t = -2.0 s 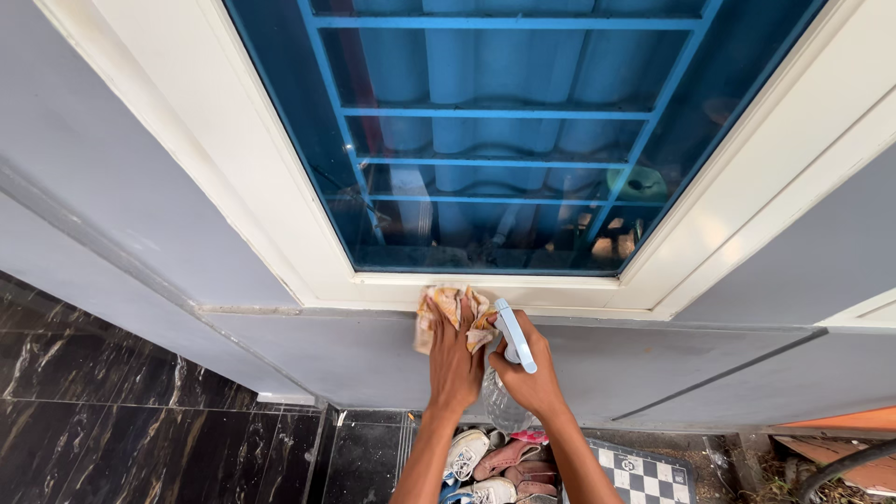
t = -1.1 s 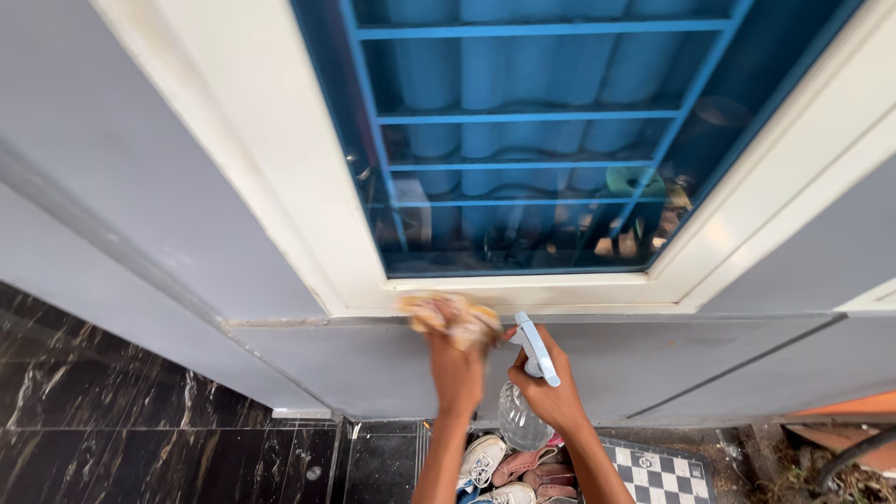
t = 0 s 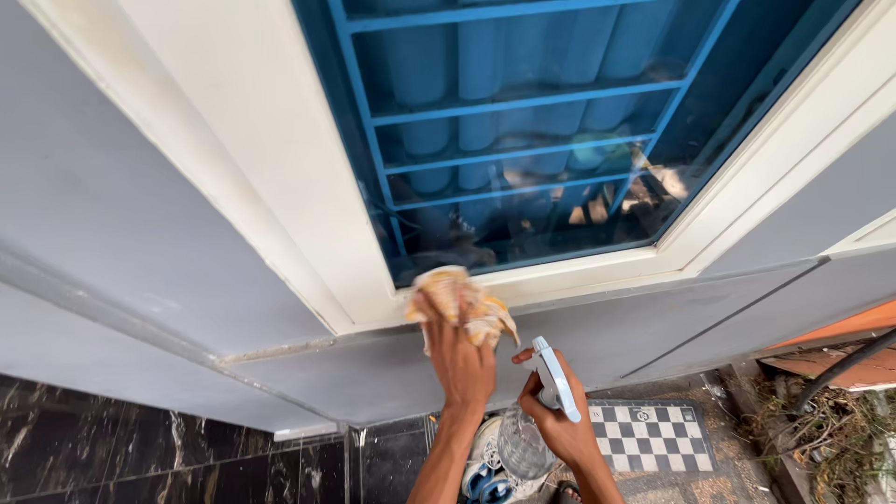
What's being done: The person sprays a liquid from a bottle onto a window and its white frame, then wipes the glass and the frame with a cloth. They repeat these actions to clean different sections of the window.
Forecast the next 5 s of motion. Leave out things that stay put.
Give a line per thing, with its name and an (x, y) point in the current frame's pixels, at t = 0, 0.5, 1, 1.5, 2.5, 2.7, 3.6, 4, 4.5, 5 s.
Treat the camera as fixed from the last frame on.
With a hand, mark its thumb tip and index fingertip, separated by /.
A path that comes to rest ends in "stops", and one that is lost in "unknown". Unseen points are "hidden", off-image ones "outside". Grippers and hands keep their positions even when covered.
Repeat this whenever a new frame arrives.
orange and white checked cloth: (458, 305) (488, 307) (577, 289) (584, 275) (635, 283) (624, 280) (666, 281) (685, 280) (685, 271) (673, 282)
clear spray bottle with pale blue trigger head: (539, 413) (582, 389) (648, 365) (685, 361) (742, 350) (749, 350) (789, 357) (801, 357) (789, 358) (791, 350)
left hand: (483, 328)/(459, 288) (517, 326)/(486, 289) (605, 316)/(598, 274) (608, 294)/(594, 259) (656, 304)/(650, 258) (650, 299)/(619, 258) (680, 308)/(688, 262) (698, 310)/(719, 263) (700, 292)/(706, 244) (692, 299)/(669, 265)
right hand: (523, 402)/(516, 359) (566, 378)/(559, 346) (631, 350)/(631, 321) (667, 354)/(657, 317) (725, 341)/(719, 304) (732, 342)/(725, 306) (772, 339)/(771, 303) (785, 342)/(784, 306) (773, 349)/(762, 314) (776, 342)/(769, 303)

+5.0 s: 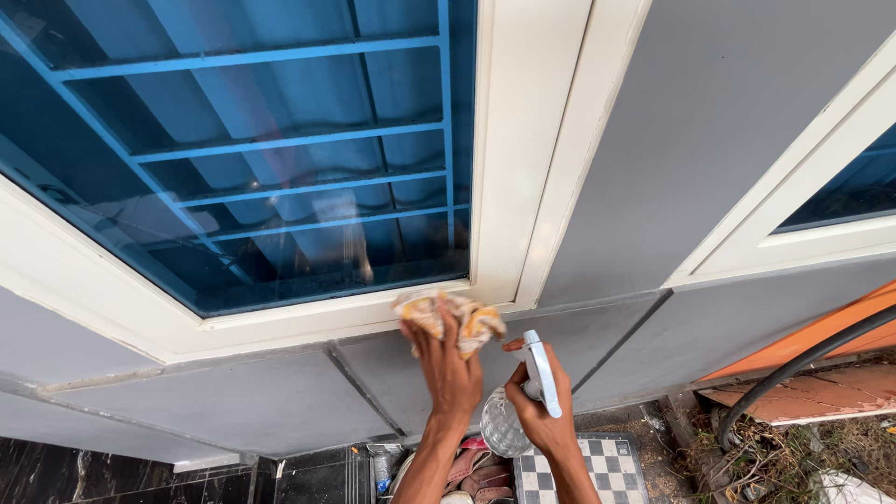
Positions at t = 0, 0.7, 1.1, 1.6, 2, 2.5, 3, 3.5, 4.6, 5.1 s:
orange and white checked cloth: (449, 321) (472, 269) (468, 199) (453, 229) (413, 289) (450, 230) (487, 74) (489, 166) (478, 178) (473, 155)
clear spray bottle with pale blue trigger head: (522, 398) (531, 399) (531, 401) (532, 405) (527, 409) (526, 406) (530, 414) (535, 413) (552, 315) (551, 269)
left hand: (475, 338)/(439, 304) (487, 282)/(492, 247) (486, 224)/(479, 175) (471, 258)/(461, 208) (431, 310)/(390, 260) (480, 262)/(453, 207) (504, 73)/outside (500, 173)/(524, 123) (493, 204)/(509, 142) (509, 184)/(512, 118)
right hand: (513, 388)/(509, 348) (521, 387)/(522, 349) (519, 390)/(520, 349) (518, 396)/(519, 353) (512, 405)/(516, 360) (513, 399)/(519, 353) (514, 407)/(522, 359) (526, 406)/(529, 360) (534, 308)/(537, 253) (527, 256)/(525, 203)

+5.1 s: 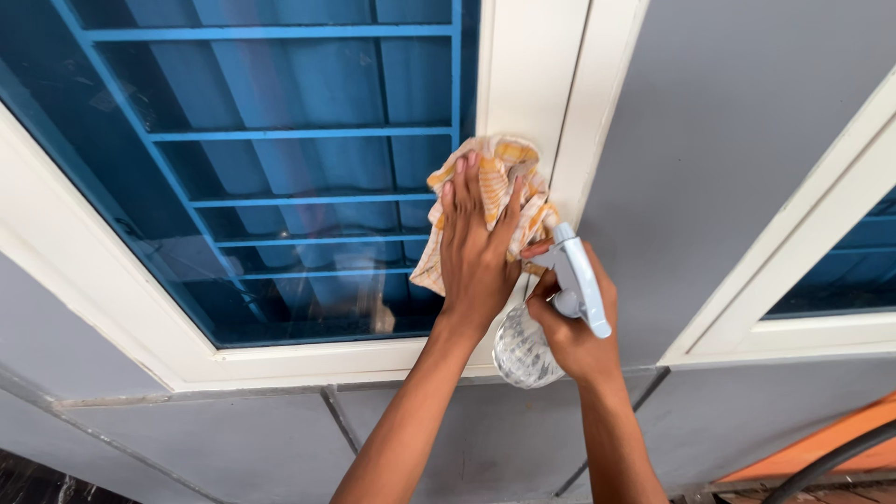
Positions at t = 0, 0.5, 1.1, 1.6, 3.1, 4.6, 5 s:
orange and white checked cloth: (484, 207) (481, 222) (495, 248) (479, 267) (440, 258) (349, 353) (315, 352)
clear spray bottle with pale blue trigger head: (553, 314) (563, 302) (572, 334) (557, 352) (525, 375) (503, 410) (461, 429)
left hand: (518, 233)/(520, 177) (511, 255)/(498, 188) (518, 262)/(536, 221) (499, 284)/(513, 240) (461, 285)/(473, 236) (362, 357)/(341, 321) (320, 368)/(303, 321)
right hand: (531, 301)/(529, 252) (544, 288)/(544, 242) (553, 322)/(555, 272) (539, 341)/(538, 293) (509, 370)/(504, 321) (488, 403)/(482, 358) (444, 423)/(436, 376)

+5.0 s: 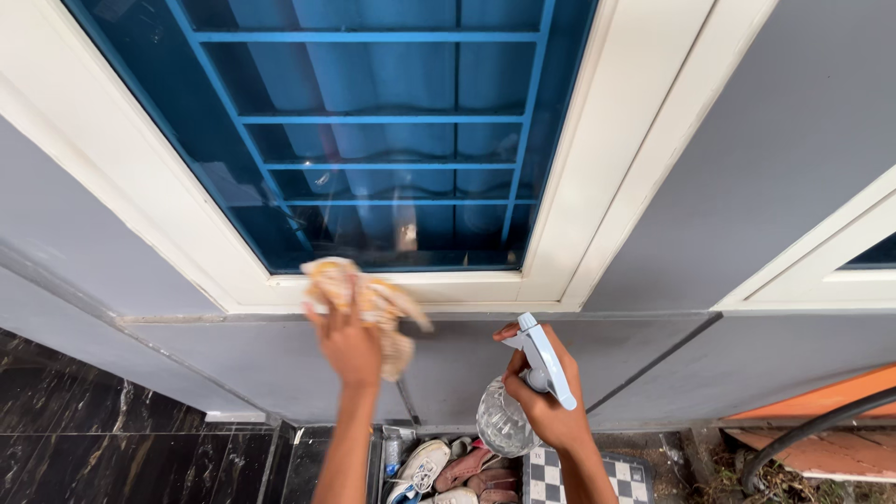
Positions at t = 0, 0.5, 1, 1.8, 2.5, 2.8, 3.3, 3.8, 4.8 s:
orange and white checked cloth: (364, 304) (300, 306) (336, 374) (402, 428) (551, 337) (617, 331) (671, 331) (683, 352) (728, 371)
clear spray bottle with pale blue trigger head: (526, 389) (446, 409) (372, 456) (405, 484) (578, 402) (621, 390) (655, 397) (644, 403) (706, 449)
left hand: (368, 319)/(353, 272) (313, 327)/(282, 277) (351, 396)/(346, 358) (384, 428)/(404, 415) (589, 464)/(558, 374) (633, 435)/(594, 367) (664, 420)/(626, 378) (671, 396)/(647, 387) (718, 426)/(703, 420)
right hand: (508, 382)/(501, 335) (431, 403)/(425, 356) (360, 455)/(354, 390) (390, 496)/(420, 399) (563, 401)/(586, 338) (614, 392)/(636, 323) (656, 407)/(688, 322) (689, 378)/(719, 337) (771, 401)/(772, 371)

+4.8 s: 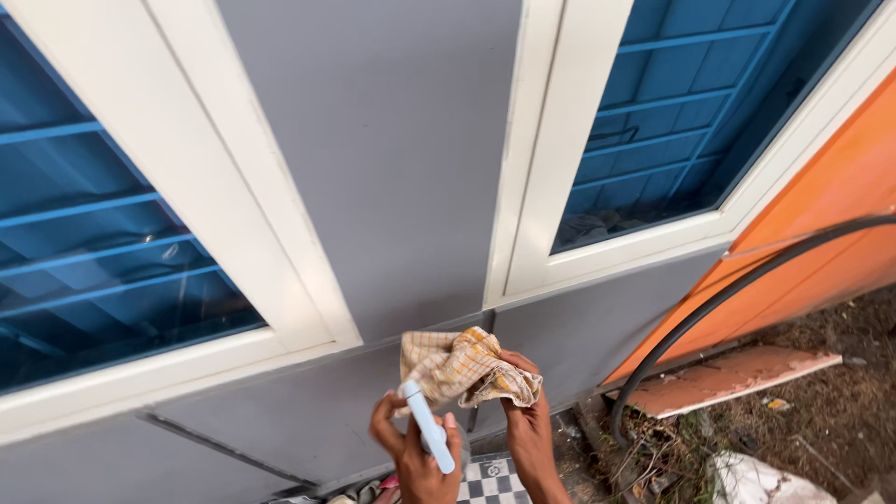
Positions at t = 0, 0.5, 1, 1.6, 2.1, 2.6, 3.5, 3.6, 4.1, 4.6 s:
orange and white checked cloth: (466, 367) (545, 364) (578, 358) (583, 360) (622, 364) (688, 325) (753, 154) (736, 148) (697, 153) (717, 140)
clear spray bottle with pale blue trigger head: (437, 448) (601, 416) (667, 391) (572, 416) (570, 414) (667, 358) (702, 292) (692, 276) (655, 260) (662, 248)
left hand: (449, 422)/(435, 421) (613, 392)/(600, 388) (685, 362)/(653, 331) (583, 388)/(574, 352) (579, 388)/(572, 356) (672, 328)/(660, 311) (706, 261)/(692, 245) (696, 244)/(684, 227) (662, 227)/(651, 212) (670, 216)/(659, 200)
right hand: (500, 386)/(502, 357) (602, 386)/(588, 365) (649, 382)/(631, 369) (618, 391)/(625, 369) (659, 371)/(658, 359) (725, 328)/(719, 314) (760, 157)/(779, 136) (725, 162)/(747, 134) (682, 162)/(694, 137) (703, 151)/(715, 123)

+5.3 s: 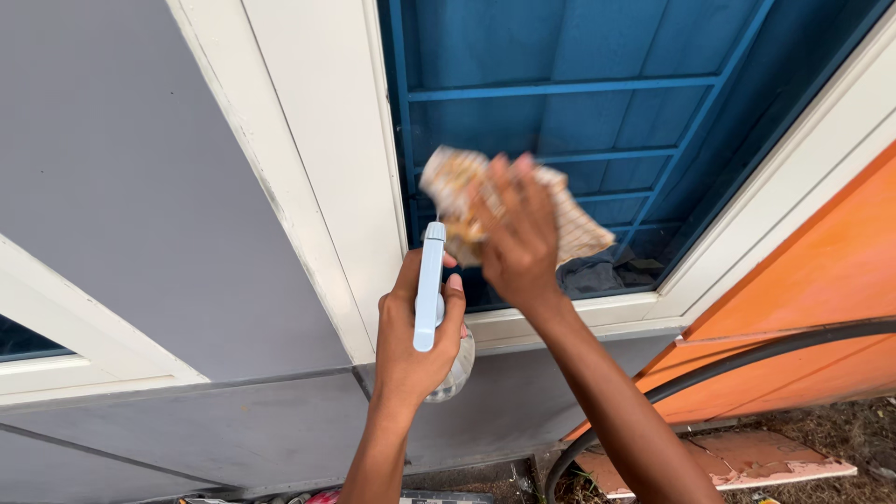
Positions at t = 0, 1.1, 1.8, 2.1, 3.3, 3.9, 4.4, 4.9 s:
orange and white checked cloth: (510, 207) (458, 174) (472, 209) (587, 144) (569, 265) (546, 196) (571, 189) (581, 234)
clear spray bottle with pale blue trigger head: (437, 322) (436, 343) (447, 354) (454, 365) (470, 388) (470, 393) (468, 395) (462, 396)
left hand: (457, 280)/(455, 264) (457, 302)/(455, 279) (467, 315)/(466, 292) (470, 333)/(473, 301) (490, 355)/(494, 331) (488, 364)/(493, 332) (488, 365)/(493, 335) (482, 365)/(486, 329)
right hand: (495, 221)/(478, 186) (438, 201)/(410, 163) (447, 226)/(430, 193) (568, 149)/(585, 103) (565, 270)/(582, 237) (523, 215)/(525, 169) (551, 198)/(558, 157) (572, 241)/(571, 209)

